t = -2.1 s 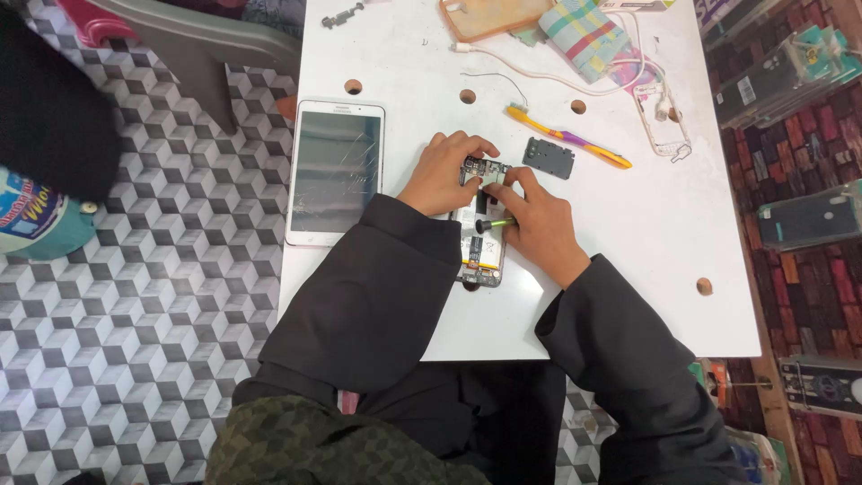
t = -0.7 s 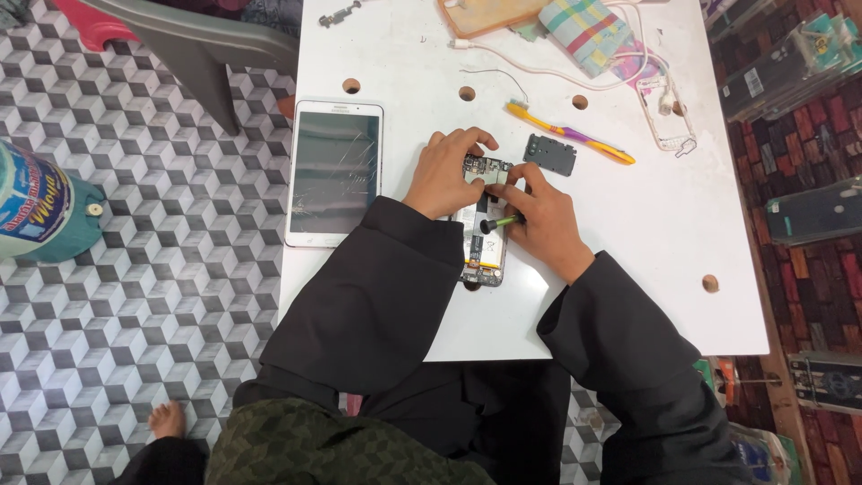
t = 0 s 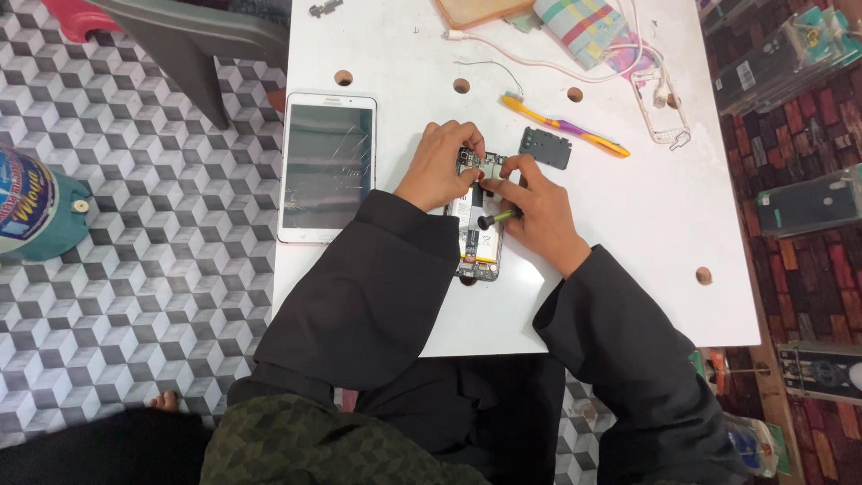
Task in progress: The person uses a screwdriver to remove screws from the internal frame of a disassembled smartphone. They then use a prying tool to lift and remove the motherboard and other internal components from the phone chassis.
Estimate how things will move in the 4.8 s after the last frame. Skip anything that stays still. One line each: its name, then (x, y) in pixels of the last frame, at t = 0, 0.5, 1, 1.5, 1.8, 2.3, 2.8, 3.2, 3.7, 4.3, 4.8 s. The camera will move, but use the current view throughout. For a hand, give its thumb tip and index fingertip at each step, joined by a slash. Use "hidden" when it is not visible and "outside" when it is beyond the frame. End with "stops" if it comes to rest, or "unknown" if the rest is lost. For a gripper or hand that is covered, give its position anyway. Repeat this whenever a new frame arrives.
green and black screwdriver: (498, 217) (496, 216) (498, 216) (504, 211) (502, 212) (504, 202) (513, 208) (506, 209) (510, 208) (525, 199) (514, 194)
left hand: (478, 177)/(476, 158) (479, 177)/(481, 152) (470, 176)/(484, 151) (468, 172)/(480, 151) (468, 173)/(480, 152) (465, 177)/(485, 151) (468, 176)/(485, 154) (474, 180)/(486, 155) (471, 175)/(489, 152) stops
right hand: (508, 207)/(484, 183) (510, 208)/(491, 184) (509, 208)/(488, 183) (513, 205)/(483, 182) (512, 209)/(480, 182) (515, 203)/(477, 183) (521, 202)/(489, 185) (518, 206)/(489, 184) (517, 203)/(487, 184) (534, 197)/(494, 161) (525, 192)/(498, 163)

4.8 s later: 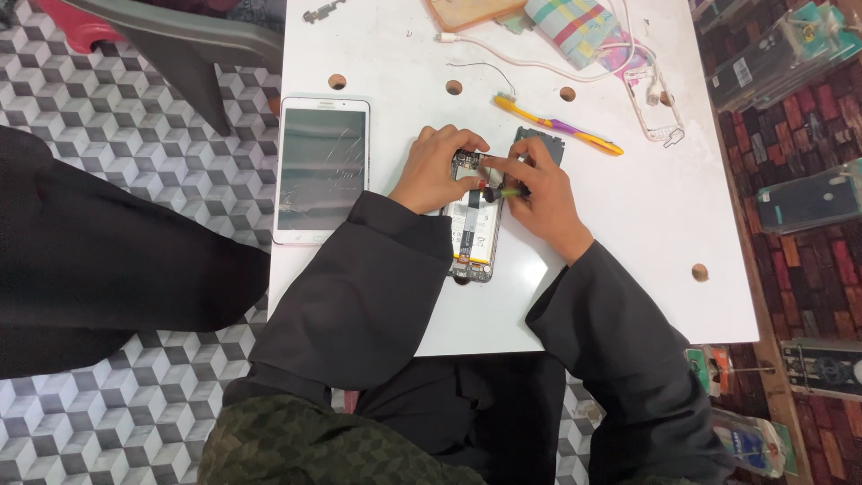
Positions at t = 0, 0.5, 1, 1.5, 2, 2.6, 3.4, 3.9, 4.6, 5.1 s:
green and black screwdriver: (504, 193) (499, 193) (508, 190) (522, 176) (524, 175) (523, 176) (518, 177) (516, 177) (516, 176) (509, 177)
left hand: (480, 187)/(483, 151) (476, 190)/(482, 154) (479, 192)/(471, 173) (478, 201)/(468, 194) (475, 230)/(468, 195) (470, 196)/(470, 192) (463, 273)/(469, 199) (466, 270)/(469, 195) (455, 257)/(459, 197) (461, 262)/(480, 199)
right hand: (514, 191)/(486, 162) (509, 197)/(483, 162) (519, 190)/(494, 154) (533, 178)/(508, 149) (535, 177)/(512, 150) (533, 177)/(510, 151) (522, 165)/(509, 126) (518, 167)/(507, 129) (520, 171)/(505, 137) (514, 184)/(489, 151)

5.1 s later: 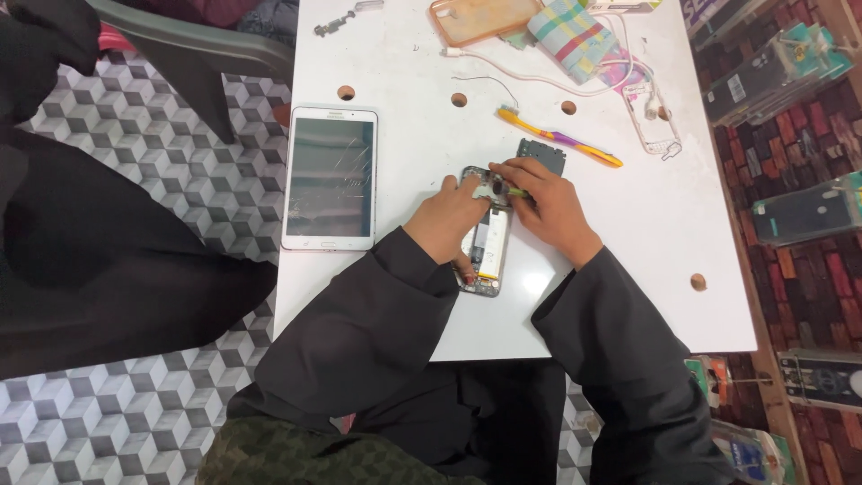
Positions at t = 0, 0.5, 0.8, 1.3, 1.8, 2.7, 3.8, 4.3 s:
left hand: (464, 274)/(483, 211) (471, 281)/(483, 213) (498, 226)/(485, 208) (483, 207)/(483, 208) (490, 211)/(487, 212) (493, 267)/(483, 210) (486, 208)/(482, 201) (486, 212)/(480, 208)

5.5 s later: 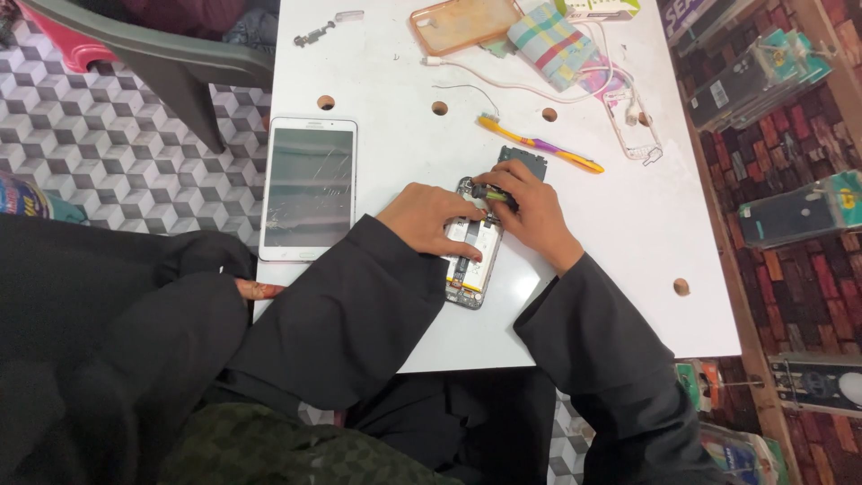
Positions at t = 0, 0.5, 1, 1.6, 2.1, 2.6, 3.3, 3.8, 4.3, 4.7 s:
left hand: (479, 259)/(477, 219) (478, 264)/(477, 217) (479, 261)/(478, 216) (477, 239)/(476, 216) (478, 249)/(479, 223) (475, 249)/(476, 222) (474, 239)/(475, 217) (471, 240)/(474, 217) (472, 242)/(475, 219) (469, 286)/(475, 218)

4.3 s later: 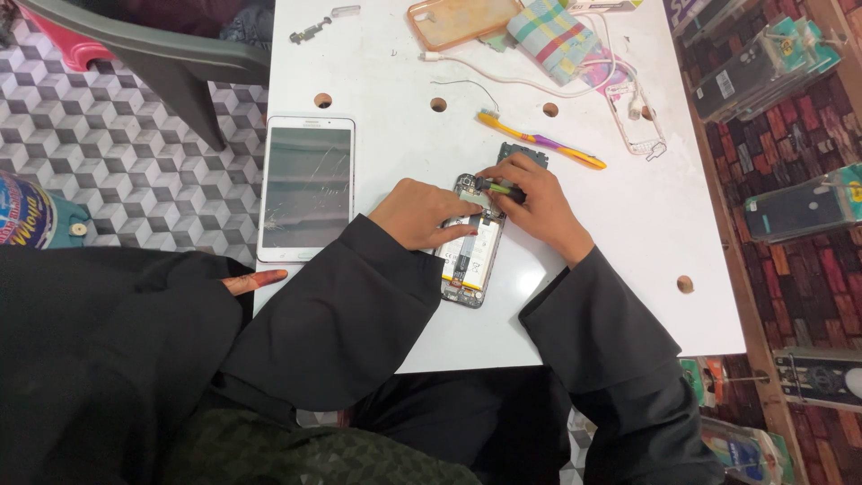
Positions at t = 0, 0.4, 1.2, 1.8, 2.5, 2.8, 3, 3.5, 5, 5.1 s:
left hand: (473, 234)/(476, 212) (470, 279)/(476, 211) (467, 292)/(487, 213) (460, 276)/(476, 211) (480, 256)/(474, 224) (470, 280)/(484, 221) (470, 276)/(484, 219) (479, 270)/(481, 216) (466, 291)/(479, 227) (468, 292)/(481, 226)

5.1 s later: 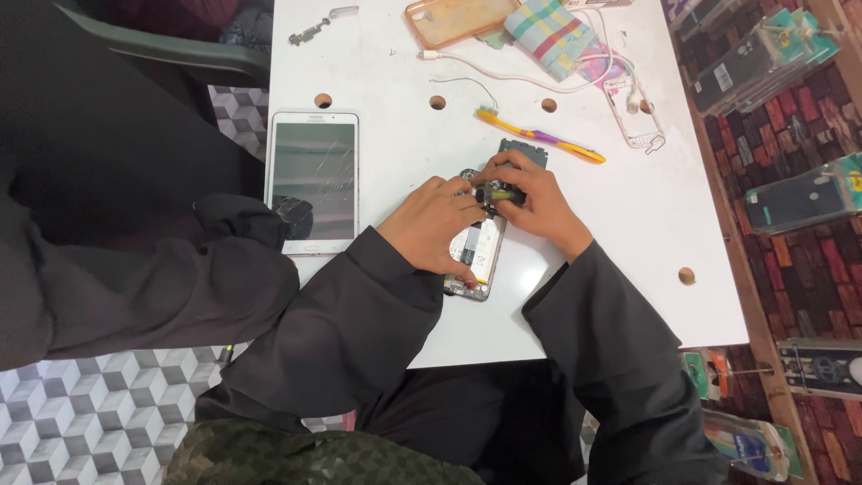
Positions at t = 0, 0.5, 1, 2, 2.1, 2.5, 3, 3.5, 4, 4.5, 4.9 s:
left hand: (469, 289)/(480, 222) (472, 287)/(483, 213) (472, 285)/(482, 214) (471, 285)/(471, 230) (470, 287)/(471, 232) (471, 286)/(469, 227) (470, 288)/(467, 224) (460, 287)/(458, 231) (461, 288)/(445, 247) stops

